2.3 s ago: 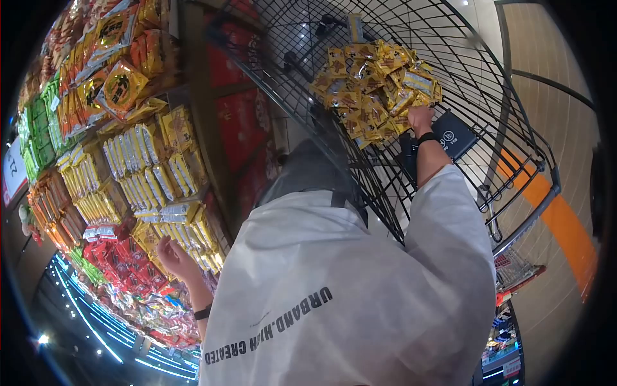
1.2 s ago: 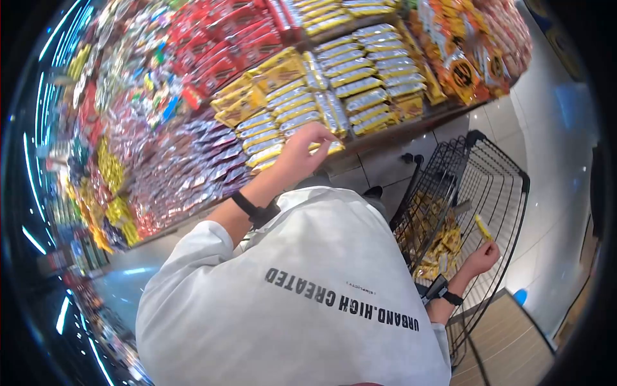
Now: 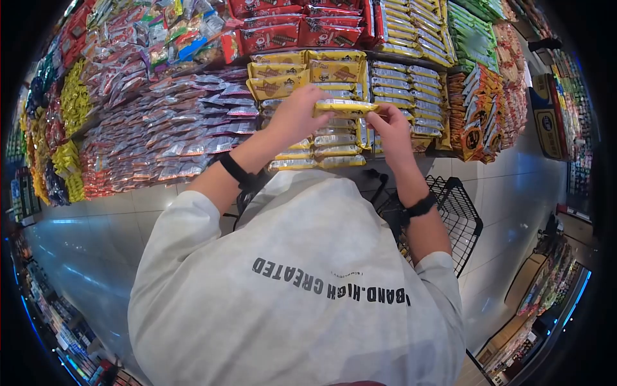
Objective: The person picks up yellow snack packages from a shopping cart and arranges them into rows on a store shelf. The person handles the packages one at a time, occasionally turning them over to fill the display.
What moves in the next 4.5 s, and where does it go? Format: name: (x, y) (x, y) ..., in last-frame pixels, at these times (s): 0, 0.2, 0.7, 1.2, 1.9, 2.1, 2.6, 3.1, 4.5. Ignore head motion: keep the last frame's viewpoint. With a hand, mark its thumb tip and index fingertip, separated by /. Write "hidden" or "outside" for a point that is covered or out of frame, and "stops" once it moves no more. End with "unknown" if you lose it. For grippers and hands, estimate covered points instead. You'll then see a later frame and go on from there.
yellow snack package: (345, 106) (345, 87) (340, 82) stops
yellow snack package: hidden hidden hidden hidden hidden hidden hidden (373, 271) (452, 207)
left hand: (330, 115)/(328, 98) (326, 98)/(327, 83) (322, 83)/(326, 73) (321, 88)/(328, 69) (374, 177)/(380, 173) (387, 191)/(393, 187) (400, 199)/(403, 195) (399, 197)/(401, 191) (352, 165)/(357, 156)
right hand: (371, 111)/(371, 109) (364, 92)/(365, 94) (361, 75)/(360, 79) (440, 114)/(434, 111) (407, 273)/(402, 273) (383, 280)/(377, 279) (380, 277)/(377, 277) (376, 274)/(372, 274) (451, 212)/(466, 205)

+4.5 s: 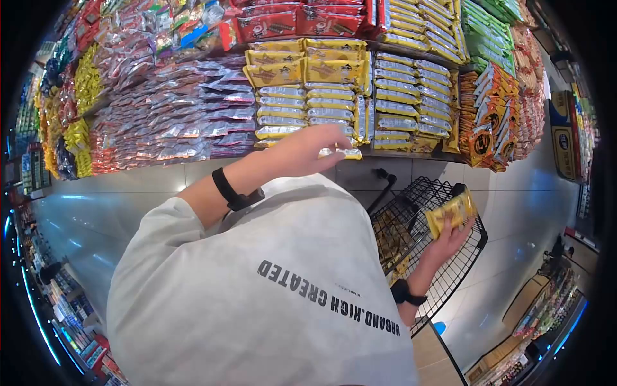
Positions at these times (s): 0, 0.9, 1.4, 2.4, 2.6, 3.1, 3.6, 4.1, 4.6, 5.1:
yellow snack package: (451, 213) (267, 94) (278, 99) (274, 83) (274, 83) (277, 86) stops
left hand: (339, 156)/(346, 147) (256, 109)/(244, 94) (258, 124)/(254, 106) (254, 91)/(254, 80) (253, 91)/(253, 80) (258, 92)/(259, 81) (301, 110)/(305, 94) (361, 152)/(372, 150) (373, 178)/(381, 178) (371, 174)/(377, 172)
right hand: (450, 219)/(468, 213) (300, 98)/(308, 106) (270, 117)/(276, 95) (289, 91)/(288, 75) (288, 91)/(287, 76) (295, 91)/(298, 76) (489, 237)/(489, 232) (376, 265)/(375, 267) (351, 248)/(346, 251) (366, 253)/(361, 253)

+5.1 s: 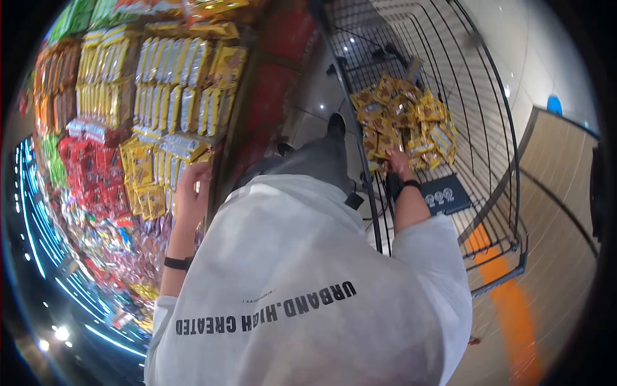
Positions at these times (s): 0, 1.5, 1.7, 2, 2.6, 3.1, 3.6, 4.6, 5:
yellow snack package: (390, 147) (144, 179) (143, 174) (147, 171) stops
left hand: (202, 176)/(205, 165) (141, 207)/(129, 203) (143, 198)/(133, 196) (142, 193)/(136, 193) (115, 224)/(108, 225) (159, 214)/(152, 213) (168, 210)/(161, 206) (171, 214)/(165, 211) (173, 214)/(166, 211)
right hand: (386, 148)/(384, 153) (145, 165)/(135, 165) (145, 164)/(138, 164) (146, 162)/(138, 159) outside outside outside outside outside

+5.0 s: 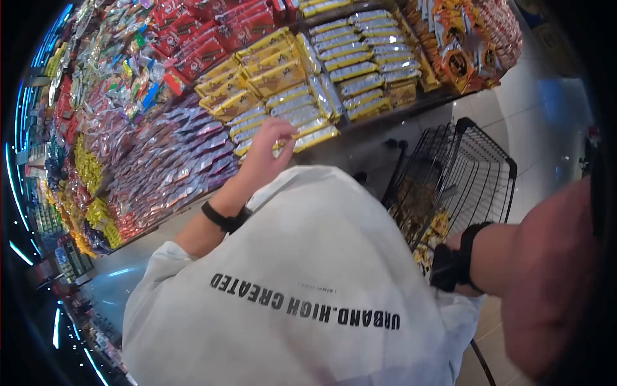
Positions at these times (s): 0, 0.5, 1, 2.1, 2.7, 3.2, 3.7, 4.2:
yellow snack package: hidden hidden hidden (409, 238) (441, 244) (384, 144) (250, 131) (233, 122)
left hand: (292, 141)/(294, 132) (297, 148)/(301, 140) (313, 147)/(317, 144) (369, 164)/(371, 163) (363, 165)/(366, 160) (334, 177)/(335, 139) (246, 147)/(238, 130) (217, 136)/(210, 124)

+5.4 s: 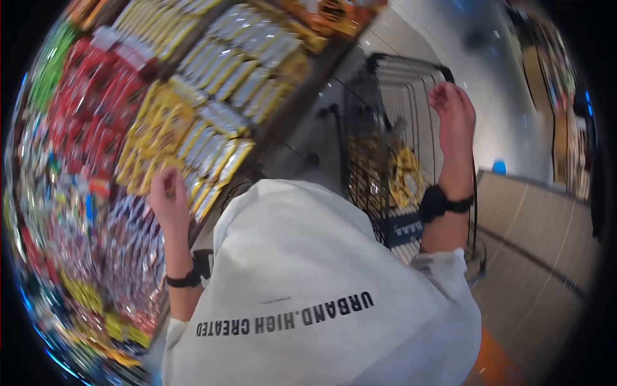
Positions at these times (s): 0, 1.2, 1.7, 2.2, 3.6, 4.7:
yellow snack package: hidden hidden hidden (396, 158) (188, 129) (188, 136)
left hand: (180, 178)/(172, 169) (286, 161)/(288, 148) (278, 173)/(279, 159) (272, 166)/(267, 154) (183, 150)/(172, 139) (184, 152)/(170, 140)
right hand: (447, 88)/(441, 84) (355, 167)/(354, 161) (360, 163)/(357, 170) (398, 163)/(393, 162) (199, 125)/(191, 109) (217, 97)/(217, 84)

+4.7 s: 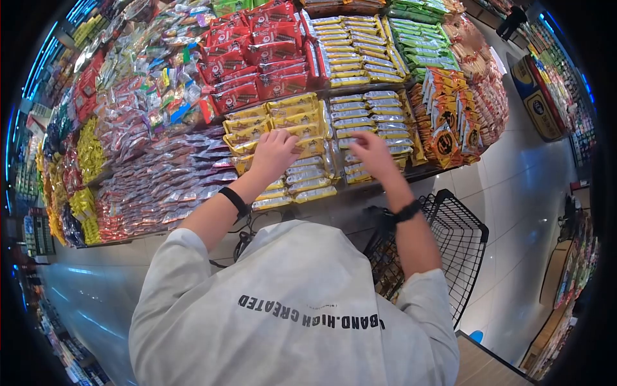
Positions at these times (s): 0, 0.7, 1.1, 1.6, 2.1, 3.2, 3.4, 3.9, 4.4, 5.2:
yellow snack package: hidden hidden hidden hidden hidden (471, 292) (472, 247) (371, 195) (297, 169) (253, 170)
left hand: (296, 156)/(297, 141) (344, 203)/(354, 206) (356, 210)/(369, 215) (375, 215)/(385, 217) (367, 209)/(376, 211) (387, 219)/(397, 219) (413, 231)/(429, 217) (361, 206)/(371, 190) (297, 177)/(300, 160) (241, 178)/(238, 170)
right hand: (351, 145)/(354, 136) (424, 281)/(420, 283) (373, 293)/(368, 296) (371, 285)/(369, 285) (363, 288)/(366, 291) (451, 300)/(459, 299) (449, 278)/(462, 270) (375, 236)/(381, 220) (312, 185)/(316, 170) (271, 173)/(270, 160)

